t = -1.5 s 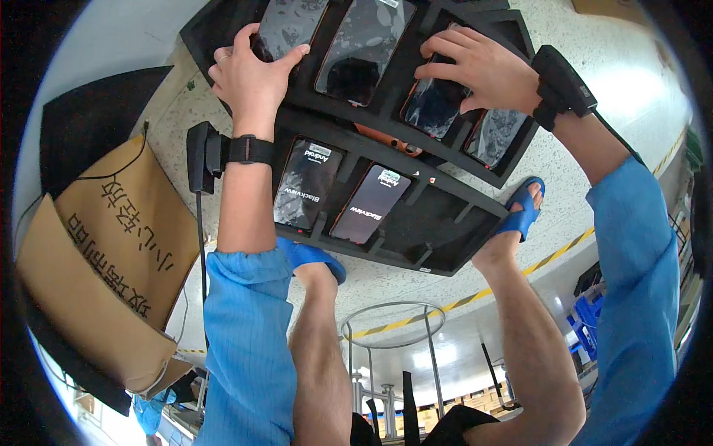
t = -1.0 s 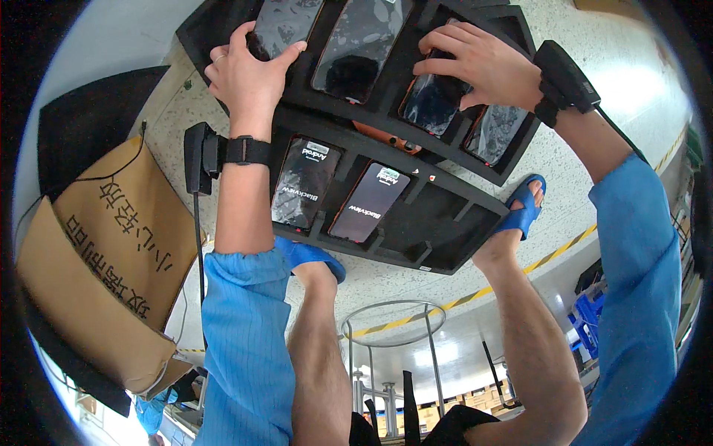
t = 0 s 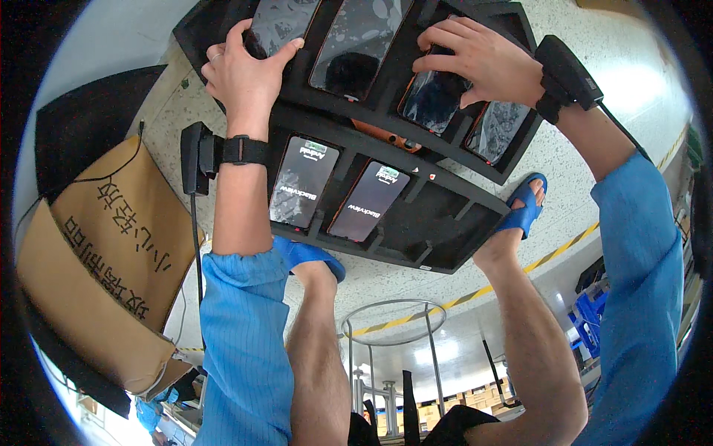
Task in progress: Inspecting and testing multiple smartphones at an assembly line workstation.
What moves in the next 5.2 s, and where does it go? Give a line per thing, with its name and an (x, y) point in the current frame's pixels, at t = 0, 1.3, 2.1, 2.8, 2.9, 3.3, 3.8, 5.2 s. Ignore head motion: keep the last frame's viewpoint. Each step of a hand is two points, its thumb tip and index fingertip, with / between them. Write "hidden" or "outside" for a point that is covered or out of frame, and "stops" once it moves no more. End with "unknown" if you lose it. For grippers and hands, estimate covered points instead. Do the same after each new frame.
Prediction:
left hand: (298, 46)/(249, 24) (298, 44)/(245, 26) (380, 67)/(322, 28) (366, 68)/(313, 40) (380, 65)/(325, 34) stops
right hand: (467, 95)/(421, 66) (468, 95)/(422, 65) (521, 133)/(488, 104) (512, 128)/(476, 104) (521, 134)/(487, 106) stops

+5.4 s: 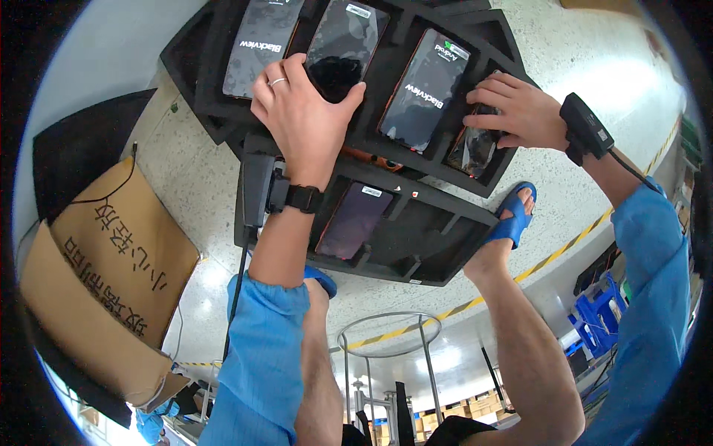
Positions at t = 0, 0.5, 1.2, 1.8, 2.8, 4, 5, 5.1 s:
black foam tray with two phones: (377, 223) (377, 223) (369, 235) (372, 89) (358, 34) (354, 24) stops
black foam tray: hidden hidden (405, 177) (405, 177) (405, 177) (430, 177) (436, 176) (436, 175)
orange smartphone: (373, 159) (373, 159) (373, 159) hidden (365, 136) (404, 195) stops
left hand: (359, 86)/(301, 56) (359, 85)/(301, 57) (247, 186)/(238, 188) (202, 51)/(189, 60) (187, 114)/(212, 106) (293, 199)/(286, 190) (313, 196)/(313, 189) (313, 195)/(313, 189)
right hand: (506, 145)/(468, 120) (509, 146)/(470, 120) (486, 255)/(491, 233) (504, 152)/(513, 147) (353, 163)/(370, 125) (410, 228)/(418, 196) (416, 225)/(421, 198) (416, 226)/(419, 200)

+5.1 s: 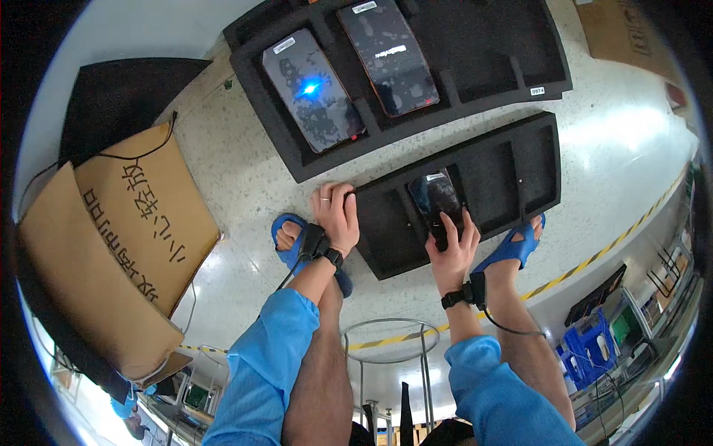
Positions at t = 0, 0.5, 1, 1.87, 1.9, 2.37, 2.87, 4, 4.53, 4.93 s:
black foam tray: (461, 193) (462, 193) (484, 196) stops
orange smartphone: (438, 205) (437, 202) (432, 189) (418, 175) (423, 181) (419, 185) (420, 186) (421, 185) (420, 186) (435, 194)
left hand: (350, 193)/(350, 188) (350, 191)/(349, 186) (338, 227)/(327, 208) outside outside outside outside stops
right hand: (437, 237)/(445, 213) (437, 234)/(444, 213) (432, 229)/(444, 207) (424, 225)/(433, 205) (428, 226)/(439, 206) (425, 225)/(435, 204) (426, 225)/(438, 205) (425, 228)/(440, 207) (425, 227)/(441, 207) (428, 242)/(451, 225)

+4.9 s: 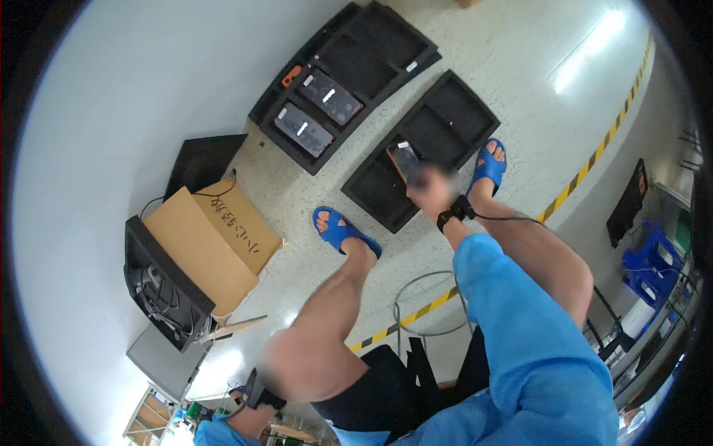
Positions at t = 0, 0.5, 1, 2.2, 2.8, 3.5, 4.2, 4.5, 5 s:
orange smartphone: (407, 165) outside outside (568, 442) outside outside outside outside outside
left hand: (316, 363)/(317, 350) outside/(375, 430) outside outside/(558, 439) outside outside outside outside outside
right hand: (410, 194)/(422, 178) outside/(491, 425) outside outside outside outside outside outside outside

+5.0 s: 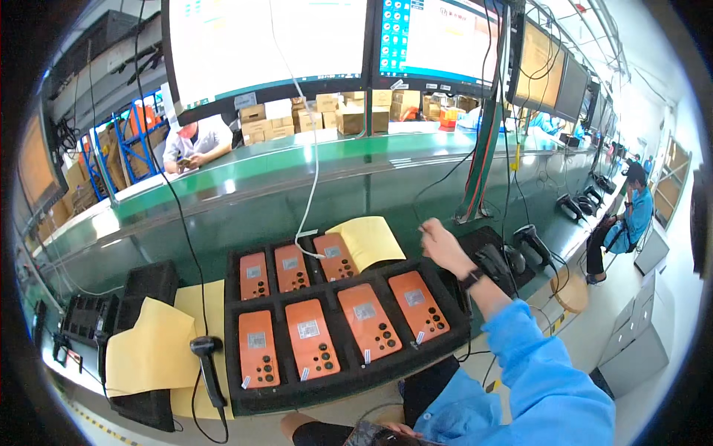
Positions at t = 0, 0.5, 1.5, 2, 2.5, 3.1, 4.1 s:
orange smartphone: (384, 439) (412, 439) outside (375, 439) outside (348, 407) (295, 392)
black USB cable: (443, 178) (439, 194) (426, 242) (406, 233) (389, 226) (350, 258) (402, 194)
dark gray barcode scanner: (497, 268) (477, 264) (412, 303) (450, 267) stops
left hand: outside/(404, 419) outside/(426, 422) outside/(408, 430) outside/(384, 416) outside/(371, 433) (331, 421)/(319, 392) (276, 392)/(274, 378)
right hand: (427, 235)/(429, 231) (481, 258)/(466, 265) (415, 289)/(404, 309) (472, 250)/(474, 259) (350, 284)/(349, 279) (353, 281)/(351, 269) (370, 246)/(369, 251)

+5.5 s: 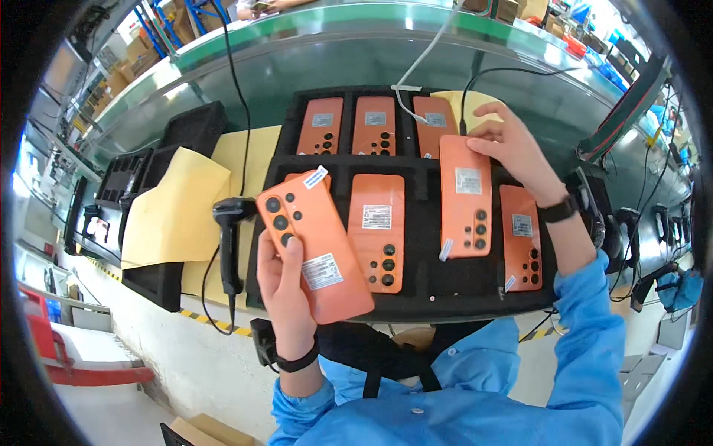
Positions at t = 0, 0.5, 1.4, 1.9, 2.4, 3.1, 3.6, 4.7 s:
orange smartphone: (314, 248) (244, 303) (282, 321) (284, 315) (242, 329) (320, 264) (325, 267) (326, 269)
orange smartphone: (466, 196) (491, 200) stops
black USB cable: (513, 70) (531, 85) stops
left hand: (290, 238)/(291, 221) (215, 303)/(222, 283) (248, 323)/(248, 289) (254, 317)/(258, 290) (209, 335)/(210, 301) (292, 248)/(288, 222) (295, 252)/(289, 226) (301, 260)/(292, 234)
right hand: (472, 142)/(472, 118) (557, 281)/(569, 258) (565, 279)/(571, 273) (570, 276)/(572, 273) (582, 297)/(590, 288) outside (433, 440)/outside (636, 376)/(639, 373)

